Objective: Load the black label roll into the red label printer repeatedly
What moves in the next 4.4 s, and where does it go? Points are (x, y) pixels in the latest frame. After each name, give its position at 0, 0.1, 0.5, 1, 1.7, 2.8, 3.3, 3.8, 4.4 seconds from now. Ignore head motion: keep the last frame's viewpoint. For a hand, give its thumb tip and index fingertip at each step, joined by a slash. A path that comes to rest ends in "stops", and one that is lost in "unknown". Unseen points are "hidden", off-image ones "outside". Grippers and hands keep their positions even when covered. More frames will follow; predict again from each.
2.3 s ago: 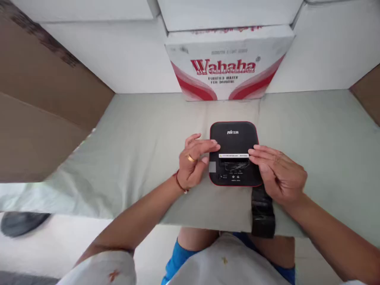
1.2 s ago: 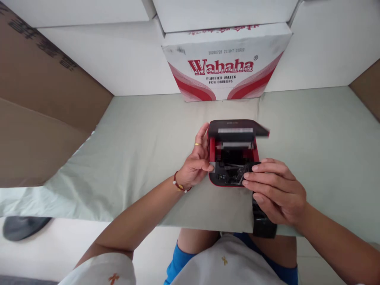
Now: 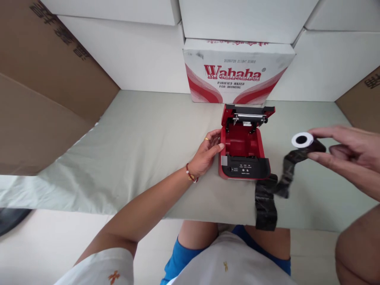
black label roll with white core: (292, 159) (304, 162) (286, 202) stops
black label roll with white core: (266, 188) (266, 188) (266, 188) (282, 180) (239, 144) hidden hidden hidden (239, 145)
left hand: (224, 144)/(223, 132) (224, 144)/(223, 132) (224, 144)/(223, 132) (224, 144)/(223, 132) (223, 144)/(221, 132) (238, 181)/(245, 170) (224, 160)/(230, 145) (224, 159)/(217, 122) (222, 150)/(226, 131)

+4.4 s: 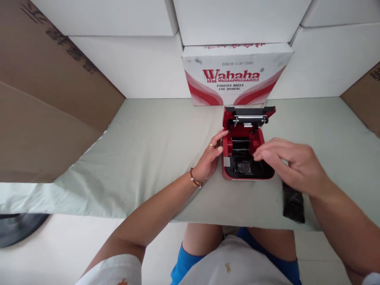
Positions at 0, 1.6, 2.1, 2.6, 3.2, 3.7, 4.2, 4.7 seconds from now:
black label roll with white core: (292, 195) (292, 195) (292, 177) (271, 163) (240, 146) (240, 151) stops
black label roll with white core: (240, 146) (282, 180) (266, 190) stops
left hand: (224, 152)/(227, 132) (224, 149)/(228, 133) (225, 149)/(228, 133) (222, 149)/(220, 133) (243, 183)/(253, 177) (246, 182)/(259, 184) (245, 181)/(257, 181) (224, 158)/(236, 144)
right hand: (261, 156)/(253, 164) (279, 180)/(275, 174) (289, 173)/(288, 169) (279, 168)/(272, 154) (245, 142)/(237, 137) (269, 102)/(262, 93) (270, 158)/(253, 154) (270, 155)/(254, 156)

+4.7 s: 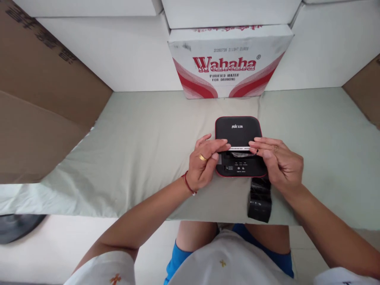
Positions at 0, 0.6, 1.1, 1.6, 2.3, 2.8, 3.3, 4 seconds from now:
black label roll with white core: (235, 148) (235, 148) (235, 148) (235, 148) (292, 143) (288, 180) (292, 208) (292, 208)
black label roll with white core: (260, 188) (260, 188) (260, 188) (260, 188) (260, 188) (260, 188) (289, 169) (236, 139)
left hand: (217, 156)/(229, 141) (222, 163)/(214, 125) (221, 159)/(213, 120) (219, 143)/(217, 128) (221, 144)/(218, 129) (220, 144)/(218, 129) (220, 144)/(218, 129) (215, 142)/(213, 129)
right hand: (265, 153)/(248, 154) (266, 190)/(245, 177) (259, 183)/(248, 180) (246, 141)/(241, 143) (298, 154)/(289, 136) (275, 167)/(268, 163) (299, 177)/(288, 152) (239, 137)/(234, 131)

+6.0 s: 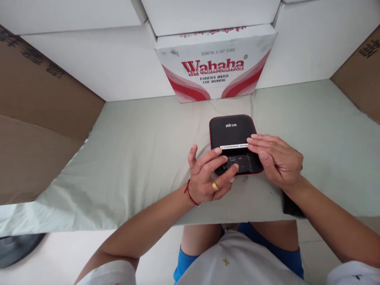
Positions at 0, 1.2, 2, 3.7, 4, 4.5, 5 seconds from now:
black label roll with white core: (289, 202) (289, 202) (289, 202) (291, 176) (239, 139) (231, 138) (231, 144)
black label roll with white core: hidden hidden (232, 141) (258, 184) stops
left hand: (227, 178)/(237, 169) (219, 161)/(203, 121) (216, 157)/(213, 126) (205, 143)/(204, 151) (205, 154)/(214, 149) (228, 177)/(238, 169) (232, 178)/(236, 170)
right hand: (259, 153)/(245, 149) (253, 177)/(242, 171) (236, 141)/(235, 141) (296, 194)/(273, 175) (238, 138)/(231, 131) (233, 137)/(226, 130) (249, 98)/(242, 89)

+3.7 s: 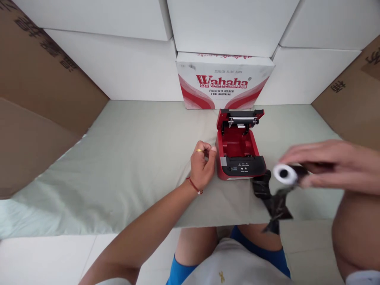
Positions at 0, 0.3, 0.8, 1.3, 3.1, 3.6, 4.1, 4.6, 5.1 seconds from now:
black label roll with white core: (291, 175) (241, 145) (234, 143) (235, 148) (235, 148) (236, 147) (251, 145) (288, 168) (285, 159)
left hand: (215, 145)/(211, 153) (215, 155)/(224, 151) (235, 177)/(245, 169) (238, 177)/(243, 170) (226, 163)/(212, 126) (222, 149)/(220, 132) stops
right hand: (299, 185)/(276, 174) (242, 144)/(235, 137) (237, 143)/(230, 136) (257, 110)/(250, 103) (267, 177)/(253, 173) (240, 144)/(234, 144) (254, 150)/(249, 141) (279, 167)/(273, 162) (270, 168)/(262, 164)

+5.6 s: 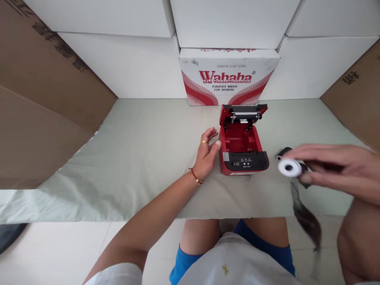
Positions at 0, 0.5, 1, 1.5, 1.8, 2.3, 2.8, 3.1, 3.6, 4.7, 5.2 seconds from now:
black label roll with white core: (253, 154) (239, 139) (239, 144) (239, 144) hidden hidden hidden hidden (237, 143) (279, 177) (267, 179)
left hand: (220, 142)/(216, 128) (245, 182)/(253, 164) (243, 177)/(256, 169) (246, 171)/(254, 167) (246, 171)/(253, 170) (220, 149)/(229, 137) (227, 157)/(213, 123) (226, 153)/(211, 123) (222, 143)/(221, 129) stops

